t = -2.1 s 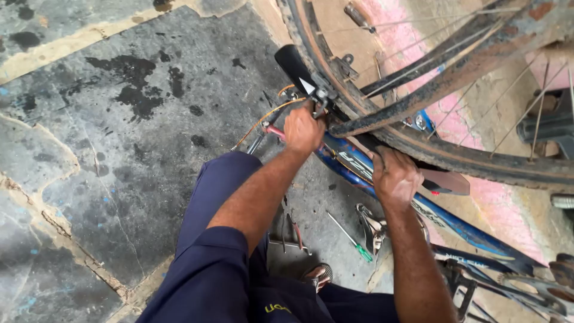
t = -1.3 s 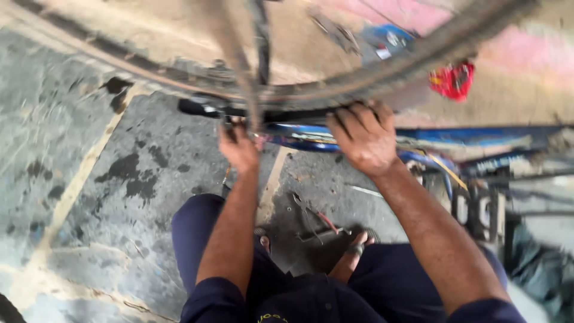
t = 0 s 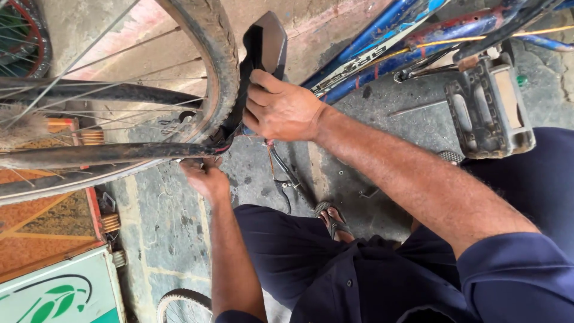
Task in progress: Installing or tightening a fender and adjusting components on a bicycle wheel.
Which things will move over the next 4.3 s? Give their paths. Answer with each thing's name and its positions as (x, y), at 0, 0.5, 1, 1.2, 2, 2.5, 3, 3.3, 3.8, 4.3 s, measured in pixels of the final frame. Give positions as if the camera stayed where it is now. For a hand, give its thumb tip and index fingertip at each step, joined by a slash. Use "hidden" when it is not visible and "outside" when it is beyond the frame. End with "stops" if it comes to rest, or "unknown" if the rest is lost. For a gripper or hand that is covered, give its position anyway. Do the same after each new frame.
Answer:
black plastic fender: (235, 121) (228, 124) (221, 119) (225, 110) (264, 114) (275, 115) (284, 108) (282, 107) (278, 97) (273, 87)
bicycle front wheel with rusty fork: (81, 126) (68, 133) (120, 144) (135, 148) (86, 128) stops
metal brake caliper: (196, 162) (200, 163) (203, 157) (204, 155) (208, 148) (219, 146) (224, 141) (223, 141) (226, 140) (230, 138)
left hand: (207, 154)/(185, 154) (211, 157)/(189, 151) (168, 165)/(184, 141) (157, 161)/(167, 140) (203, 138)/(204, 136) (209, 140)/(216, 134) (216, 139)/(224, 133) (214, 141)/(220, 133) unknown
right hand: (262, 115)/(261, 105) (247, 116)/(251, 112) (263, 120)/(256, 109) (271, 155)/(267, 149) (299, 176)/(302, 175) (247, 137)/(248, 133) (244, 132)/(245, 132) (245, 131)/(245, 131) (234, 122)/(237, 119) (363, 200)/(367, 193)

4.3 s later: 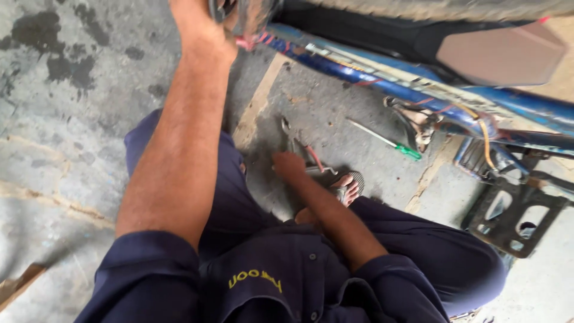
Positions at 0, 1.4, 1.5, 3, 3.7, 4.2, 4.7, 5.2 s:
black plastic fender: (359, 29) (342, 55) (342, 56) (338, 53) stops
right hand: (274, 168)/(278, 162) (290, 45)/(302, 35) (291, 45)/(305, 38) (292, 46)/(300, 36) (285, 51)/(282, 49) (289, 43)/(286, 43) (286, 42)/(283, 37) (290, 39)/(288, 35)

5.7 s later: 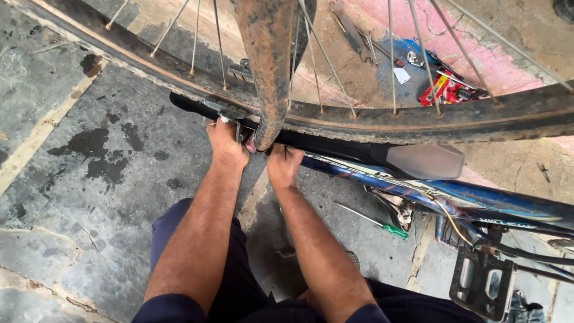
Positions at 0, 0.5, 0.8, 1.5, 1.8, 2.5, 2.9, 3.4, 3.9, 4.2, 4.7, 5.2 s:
left hand: (229, 106)/(233, 103) (233, 110)/(236, 106) (242, 110)/(245, 112) (248, 120)/(244, 113) (246, 116)/(247, 118) (246, 119)/(245, 116) (243, 119)/(240, 111) (243, 118)/(243, 113) (244, 119)/(244, 117) (244, 117)/(240, 113) (243, 118)/(243, 115) (244, 117)/(244, 116)

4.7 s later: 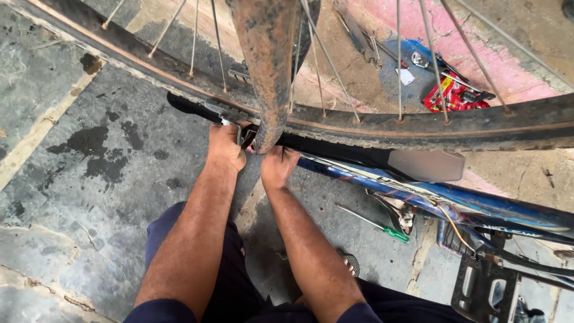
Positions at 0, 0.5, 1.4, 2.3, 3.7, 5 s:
silver ring spanner: (283, 256) (283, 256) hidden (318, 248) (285, 172) (286, 172)
bicycle front wheel with rusty fork: (267, 56) (267, 56) (267, 56) (267, 56) (280, 63) (290, 58)
metal brake caliper: (235, 123) (234, 123) (235, 120) (220, 122) (239, 120) (244, 121)
left hand: (245, 119)/(245, 116) (246, 118)/(246, 117) (245, 118)/(245, 111) (230, 119)/(230, 121) (260, 121)/(257, 125) (261, 121)/(262, 125)
right hand: (278, 139)/(270, 142) (278, 139)/(271, 138) (277, 136)/(270, 137) (288, 252)/(292, 253) (285, 156)/(293, 152) (282, 155)/(290, 148)

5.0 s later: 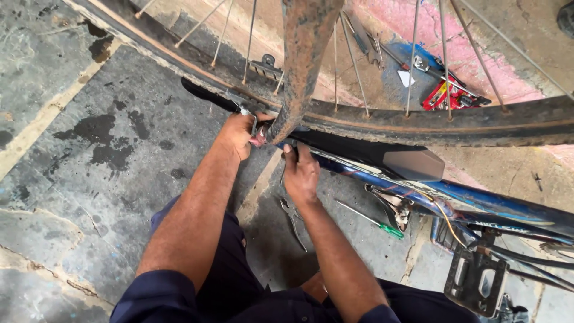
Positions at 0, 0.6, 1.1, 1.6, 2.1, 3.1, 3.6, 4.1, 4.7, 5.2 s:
black plastic fender: (318, 141) (322, 143) (318, 140) (317, 138) (316, 137) (316, 138) (326, 132) (325, 133) (319, 130) (325, 125)
silver ring spanner: (289, 164) (279, 180) (286, 165) (287, 164) (276, 200) (292, 173) (296, 170) (300, 167) (298, 168) (298, 160)
bicycle front wheel with rusty fork: (310, 47) (319, 43) (314, 51) (313, 56) (309, 65) (310, 56) (338, 42) (383, 16) (381, 9) outside
metal brake caliper: (251, 114) (255, 115) (254, 113) (255, 113) (253, 112) (253, 114) (257, 108) (272, 97) (268, 93) (274, 85)
left hand: (267, 114)/(268, 119) (267, 115)/(270, 118) (270, 115)/(268, 121) (271, 113)/(270, 119) (270, 112)/(269, 120) (271, 113)/(268, 118) (269, 108)/(272, 113) (281, 102)/(284, 105) (275, 102)/(278, 103) (280, 97)/(281, 99)
right hand: (286, 148)/(293, 142) (288, 150)/(288, 142) (286, 145)/(290, 145) (286, 144)/(292, 145) (279, 183)/(269, 166) (294, 154)/(302, 142) (297, 137)/(293, 134) (298, 140)/(298, 133) (297, 136)/(299, 140) (303, 135)/(298, 138)

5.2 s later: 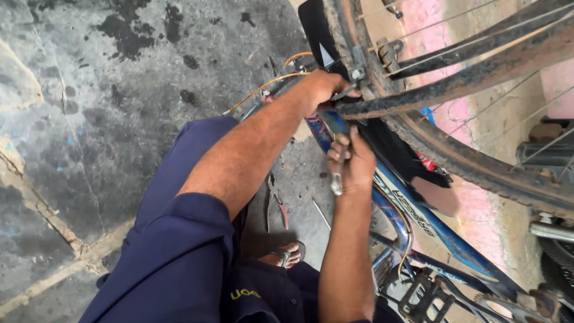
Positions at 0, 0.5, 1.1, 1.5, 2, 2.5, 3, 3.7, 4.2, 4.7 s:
silver ring spanner: (340, 154) (338, 155) (337, 154) (327, 147) (324, 148) (326, 143) (327, 141) (333, 154) (333, 156) (338, 158)
bicycle front wheel with rusty fork: (489, 63) (502, 55) stops
right hand: (357, 134)/(349, 135) (354, 130)/(345, 125) (354, 128)/(342, 126) (344, 130)/(343, 122) (341, 128)/(340, 122) (340, 129)/(343, 120) (341, 126)/(343, 116) (352, 130)/(342, 128) (351, 133)/(341, 133) (354, 133)/(349, 134)

